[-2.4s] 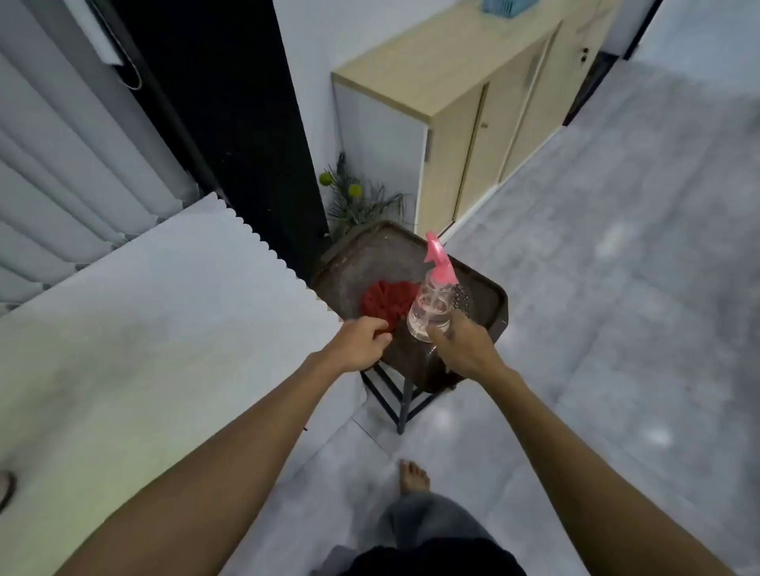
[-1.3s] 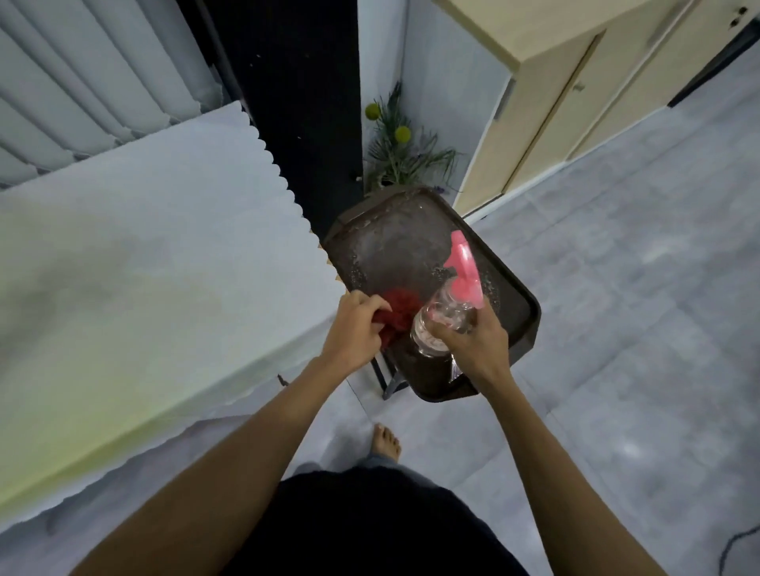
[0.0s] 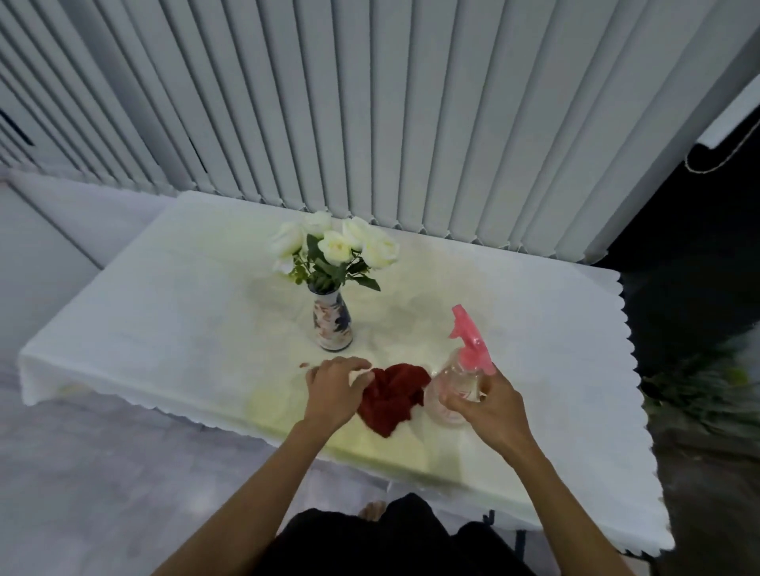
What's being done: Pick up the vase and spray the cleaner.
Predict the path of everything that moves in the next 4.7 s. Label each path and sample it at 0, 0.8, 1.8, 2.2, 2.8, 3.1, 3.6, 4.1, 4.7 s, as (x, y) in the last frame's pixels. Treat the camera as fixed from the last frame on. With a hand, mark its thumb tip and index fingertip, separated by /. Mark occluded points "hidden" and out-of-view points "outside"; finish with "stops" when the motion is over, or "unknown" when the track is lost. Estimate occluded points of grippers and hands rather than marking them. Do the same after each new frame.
clear spray bottle with pink trigger: (460, 378) (459, 369) (459, 409) (458, 408) (467, 397) (464, 407) (462, 430) (446, 396) (490, 352)
blue and white vase with white roses: (331, 317) (336, 318) (356, 287) (361, 277) (364, 262) (362, 267) (356, 263) (350, 271) (341, 306)
left hand: (370, 371)/(370, 364) (346, 300)/(329, 280) (366, 225)/(326, 217) (368, 211)/(322, 205) (340, 196)/(349, 207) (343, 197)/(358, 206) (330, 190)/(356, 193) (340, 204)/(358, 210) (349, 252)/(342, 240)
right hand: (440, 395)/(458, 366) (465, 323)/(458, 317) (406, 320)/(401, 303) (420, 322)/(417, 308) (434, 304)/(431, 288) (422, 302)/(417, 293) (421, 321)/(427, 375) (417, 283)/(418, 329) (503, 300)/(499, 310)

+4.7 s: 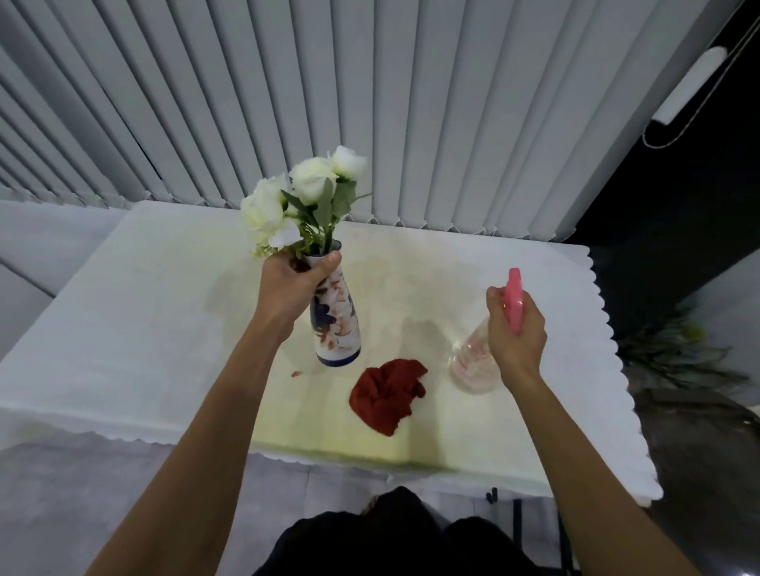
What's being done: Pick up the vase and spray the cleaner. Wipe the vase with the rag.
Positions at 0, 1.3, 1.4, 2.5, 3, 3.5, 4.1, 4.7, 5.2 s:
red rag: (386, 394) (392, 391) (392, 389) (373, 327) (352, 291) (393, 287) (363, 378) (365, 275) (400, 366)
blue and white vase with white roses: (332, 311) (296, 371) (296, 369) (340, 315) (318, 289) (358, 320) (364, 312) (344, 272) (377, 311)
left hand: (336, 256)/(327, 243) (270, 312)/(258, 312) (265, 309)/(249, 310) (339, 269)/(291, 260) (335, 272)/(319, 262) (340, 283)/(318, 262) (335, 260)/(319, 236) (358, 266)/(339, 258) (347, 267)/(326, 257)
right hand: (494, 289)/(490, 298) (395, 412)/(382, 393) (395, 392)/(387, 372) (375, 320)/(372, 301) (345, 277)/(331, 265) (403, 273)/(394, 270) (394, 320)/(372, 335) (367, 269)/(346, 270) (421, 316)/(404, 321)

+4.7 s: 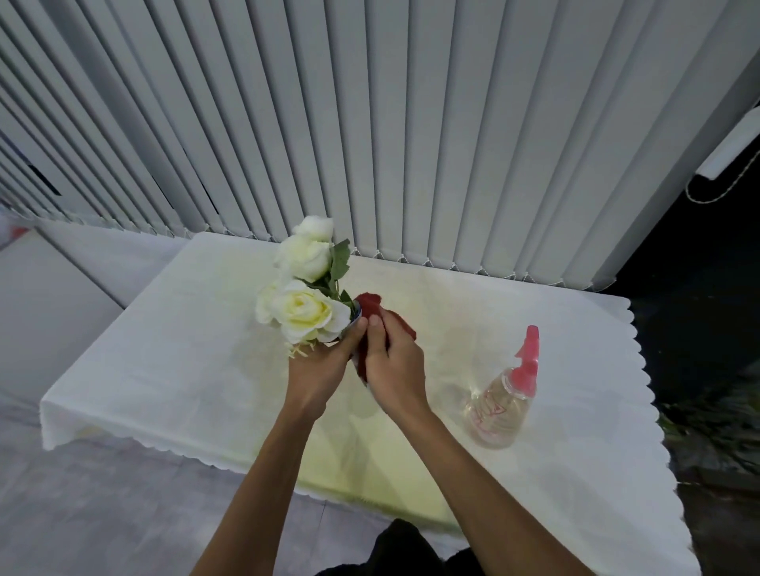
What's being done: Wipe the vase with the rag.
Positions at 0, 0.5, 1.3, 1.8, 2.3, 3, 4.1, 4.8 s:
red rag: (374, 323) (407, 412) (398, 346) (417, 357) (369, 328) (405, 348) (361, 330) (400, 377)
blue and white vase with white roses: (355, 318) (382, 358) (367, 350) (356, 347) (353, 332) (361, 365) (346, 350) (346, 354)
left hand: (366, 315)/(353, 304) (356, 316)/(341, 302) (338, 313)/(331, 300) (315, 302)/(307, 298) (346, 323)/(338, 303) (339, 318)/(328, 306) (338, 311)/(331, 302) (323, 303)/(312, 304)
right hand: (377, 317)/(359, 316) (434, 363)/(417, 366) (408, 335)/(397, 324) (419, 349)/(417, 349) (377, 313)/(362, 299) (406, 344)/(398, 331) (371, 309)/(359, 299) (395, 346)/(392, 351)

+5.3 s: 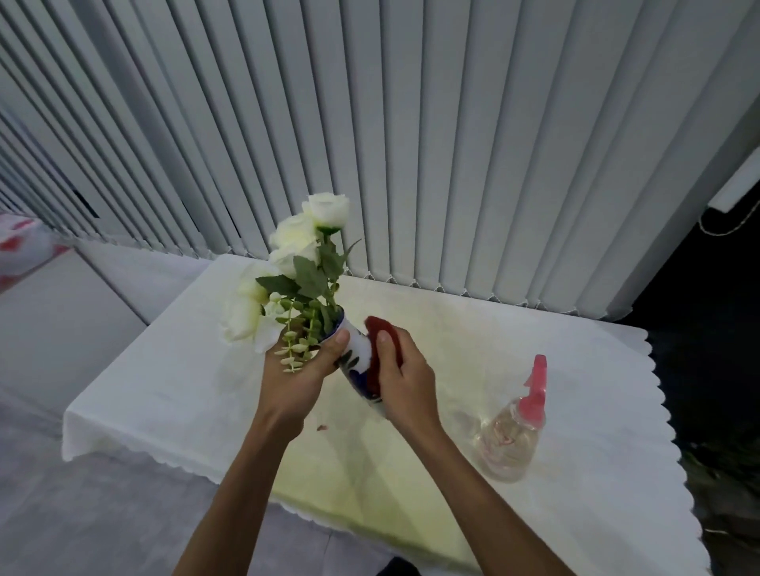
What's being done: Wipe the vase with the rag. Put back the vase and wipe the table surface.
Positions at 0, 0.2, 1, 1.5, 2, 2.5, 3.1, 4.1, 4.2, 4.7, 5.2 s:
red rag: (379, 348) (403, 417) (378, 347) (394, 355) (396, 432) (406, 416) (382, 401) (358, 364) (350, 368) (337, 379) (365, 318)
blue and white vase with white roses: (357, 359) (363, 366) (362, 368) (381, 376) (384, 369) (375, 359) (378, 316) (396, 310) stops
left hand: (344, 336)/(334, 314) (333, 325)/(327, 302) (348, 335)/(344, 317) (363, 335)/(357, 316) (371, 342)/(365, 332) (374, 339)/(362, 316) (381, 300)/(376, 282) (364, 323)/(366, 311) (344, 342)/(348, 335) (283, 377)/(284, 359) (280, 377)/(283, 358)
right hand: (383, 333)/(373, 322) (399, 359)/(385, 372) (389, 334)/(374, 328) (390, 332)/(372, 340) (412, 386)/(381, 402) (418, 385)/(398, 397) (390, 378)/(385, 382) (373, 349)/(367, 347) (353, 358)/(360, 353) (313, 390)/(319, 375) (349, 316)/(359, 305)

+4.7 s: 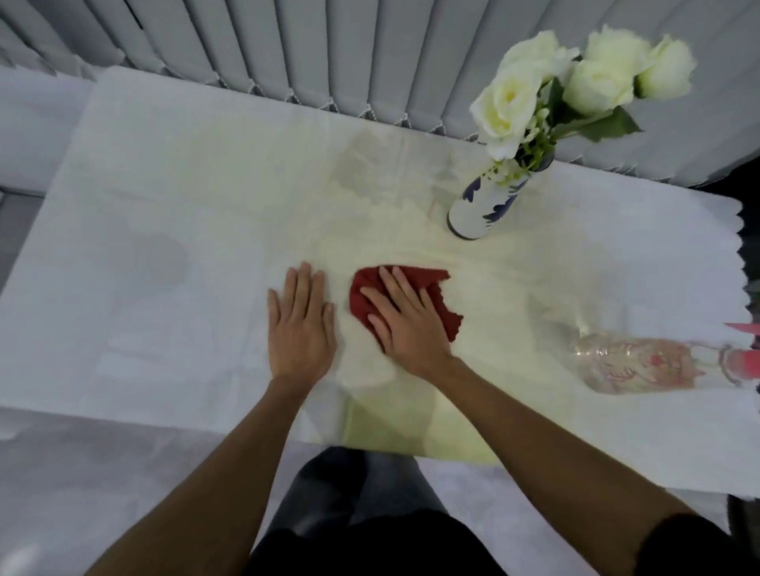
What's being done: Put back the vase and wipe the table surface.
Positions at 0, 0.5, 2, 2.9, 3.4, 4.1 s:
red rag: (401, 299) (417, 199) (442, 356) (420, 312) (536, 313) (599, 412)
left hand: (324, 307)/(313, 276) (319, 305)/(312, 274) (290, 360)/(265, 332) (302, 356)/(277, 328) (449, 344)/(431, 311) (448, 352)/(430, 315)
right hand: (373, 318)/(370, 292) (394, 199)/(401, 178) (421, 387)/(416, 356) (382, 335)/(385, 303) (515, 314)/(520, 291) (564, 412)/(582, 406)

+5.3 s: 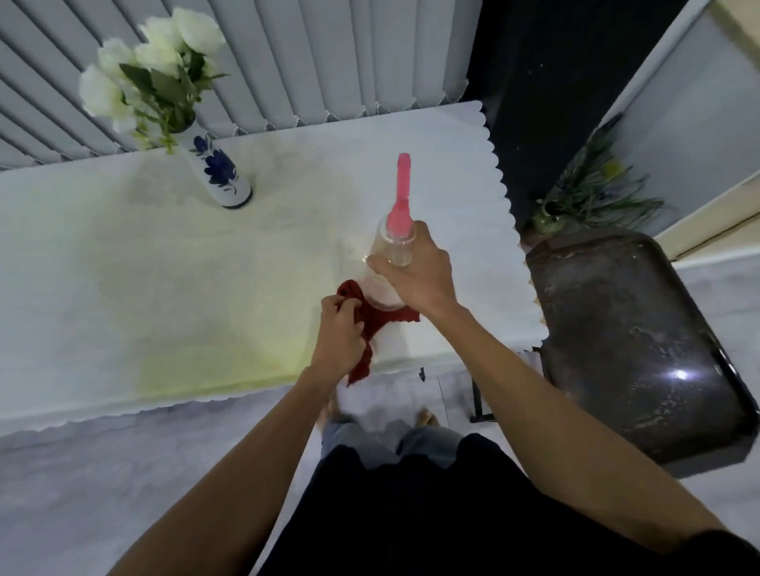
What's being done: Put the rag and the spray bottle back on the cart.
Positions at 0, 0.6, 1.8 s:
red rag: (369, 318) (614, 333) (637, 329)
clear spray bottle with pink trigger: (393, 247) (660, 368) (684, 382)
left hand: (350, 325)/(354, 306) (608, 330)/(632, 317) (589, 333)/(601, 317)
right hand: (372, 256)/(399, 236) (643, 354)/(685, 354) (655, 388)/(686, 405)

